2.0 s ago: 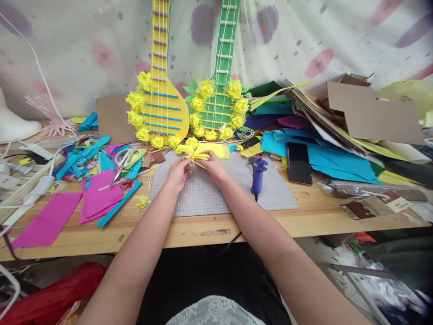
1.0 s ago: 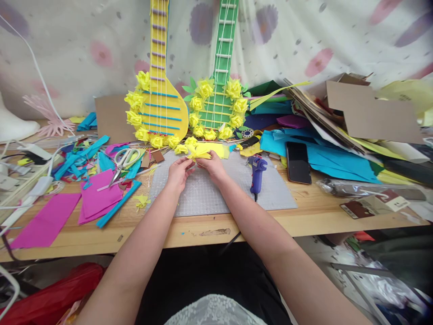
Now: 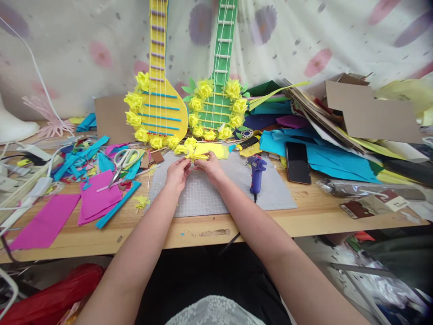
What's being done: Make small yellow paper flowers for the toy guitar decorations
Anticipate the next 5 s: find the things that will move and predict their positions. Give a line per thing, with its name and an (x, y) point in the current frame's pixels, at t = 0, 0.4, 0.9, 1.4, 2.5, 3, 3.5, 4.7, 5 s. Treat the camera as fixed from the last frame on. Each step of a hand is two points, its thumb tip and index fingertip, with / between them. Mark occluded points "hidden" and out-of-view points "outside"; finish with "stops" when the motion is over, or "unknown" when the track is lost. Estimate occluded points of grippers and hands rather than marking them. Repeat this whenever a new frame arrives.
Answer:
right hand: (195, 161)/(204, 155) (190, 162)/(199, 156) (191, 161)/(201, 155) (189, 163)/(199, 156) (188, 162)/(193, 160) (188, 162)/(191, 162) (188, 164)/(196, 159) stops

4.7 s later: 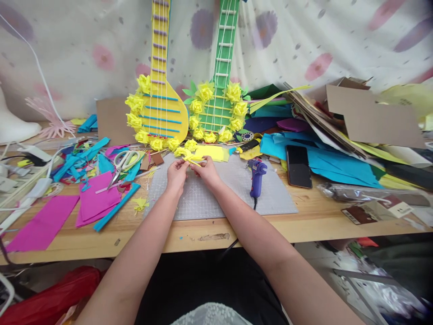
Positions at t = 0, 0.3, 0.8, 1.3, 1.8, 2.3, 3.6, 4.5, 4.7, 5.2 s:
yellow paper flower: (190, 159) (189, 159) (181, 155) (191, 169) (191, 164) (196, 164) (200, 164) (190, 162) stops
thin wooden stick: (194, 162) (195, 161) hidden hidden hidden (193, 158) (201, 153) (191, 156) (193, 158) (192, 160)
left hand: (190, 161)/(187, 161) (186, 161)/(183, 161) (178, 159)/(175, 158) (184, 163)/(180, 162) (185, 173)/(184, 167) (189, 168)/(187, 160) (191, 165)/(193, 158) (184, 161)/(187, 159) stops
right hand: (190, 165)/(200, 159) (190, 169)/(198, 160) (203, 161)/(200, 157) (194, 169)/(198, 169) (198, 170)/(199, 170) (198, 168)/(195, 163) (198, 159)/(199, 162) (190, 166)/(192, 161) stops

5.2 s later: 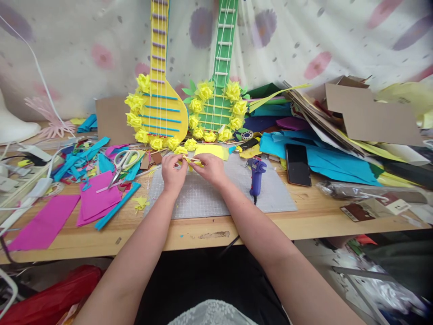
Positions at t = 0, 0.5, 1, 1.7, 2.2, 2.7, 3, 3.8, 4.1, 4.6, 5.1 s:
yellow paper flower: (189, 162) (193, 161) (192, 163) (193, 166) (194, 164) (191, 163) (197, 158) (194, 159) (194, 162) (188, 152) (184, 154)
thin wooden stick: (191, 159) (193, 158) (193, 158) (193, 157) (199, 154) (198, 153) (201, 154) (189, 161) (189, 164) (195, 162) hidden
right hand: (191, 162)/(192, 161) (194, 161)/(194, 160) (196, 162)/(193, 160) (195, 159)/(194, 162) (196, 156)/(197, 162) (195, 157)/(196, 162) (199, 155)/(197, 156) (193, 162)/(190, 161) (194, 162)/(191, 162) (194, 162)/(191, 160) (190, 162)/(183, 153)

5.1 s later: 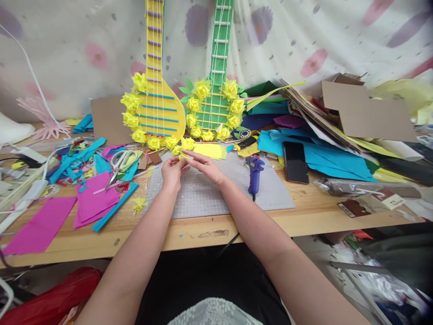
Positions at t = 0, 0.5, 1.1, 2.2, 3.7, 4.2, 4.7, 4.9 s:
yellow paper flower: (181, 153) (185, 151) (190, 150) (182, 158) (186, 154) stops
right hand: (188, 162)/(181, 153) (193, 162)/(188, 159) (193, 159)/(195, 158) (189, 163)/(190, 163) stops

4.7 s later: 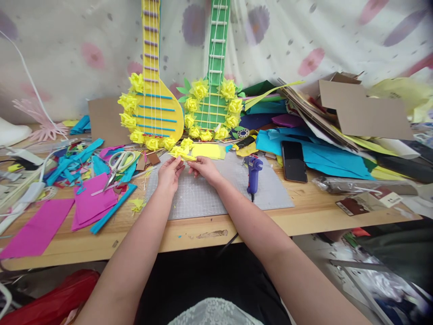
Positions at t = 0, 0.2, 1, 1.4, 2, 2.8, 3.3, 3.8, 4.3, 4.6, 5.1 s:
yellow paper flower: (183, 153) (183, 153) (189, 158) (195, 160) (182, 156) (183, 155) (182, 156) (181, 156) (163, 152) (179, 157) (190, 155)
thin wooden stick: (191, 161) (191, 161) hidden hidden hidden hidden hidden hidden (183, 164) (192, 151) (197, 151)
left hand: (181, 158)/(177, 157) (181, 158)/(176, 158) (184, 163)/(189, 157) (190, 162)/(189, 158) (180, 156)/(176, 157) (181, 157)/(178, 157) (178, 156)/(175, 157) (178, 156)/(173, 156) (159, 154)/(154, 154) (177, 158)/(169, 155) (188, 158)/(178, 157)
right hand: (186, 162)/(191, 165) (187, 163)/(191, 165) (192, 161)/(194, 155) (194, 163)/(195, 154) (184, 169)/(190, 168) (191, 170)/(191, 170) (187, 168)/(190, 169) (187, 169)/(191, 169) (190, 172)/(193, 171) (194, 159)/(196, 159) (195, 156)/(199, 157)

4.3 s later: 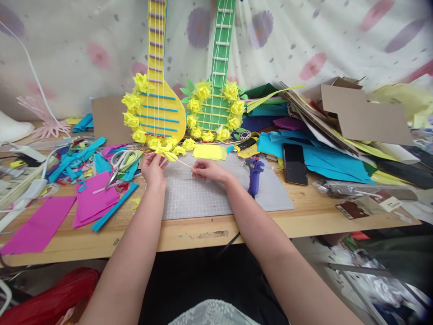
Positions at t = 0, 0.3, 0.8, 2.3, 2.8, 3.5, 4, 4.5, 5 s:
yellow paper flower: (166, 152) (181, 158) (192, 156) (187, 158) (187, 158) (191, 161) (193, 164) (191, 161) (189, 160)
thin wooden stick: (185, 164) (194, 151) (199, 152) (191, 151) (193, 155) (196, 150) stops
left hand: (161, 154)/(156, 154) (179, 158)/(171, 155) (190, 159)/(180, 157) (188, 164)/(182, 155) (185, 164)/(180, 156) (189, 168)/(187, 158) (191, 169)/(194, 162) (186, 165)/(189, 161) (186, 163)/(188, 162)
right hand: (192, 172)/(195, 172) (196, 159)/(198, 160) (197, 156)/(201, 158) (193, 158)/(192, 156) (194, 163)/(192, 154) (195, 163)/(191, 161) (197, 162)/(192, 161) (195, 163)/(191, 159) (192, 164)/(191, 164)

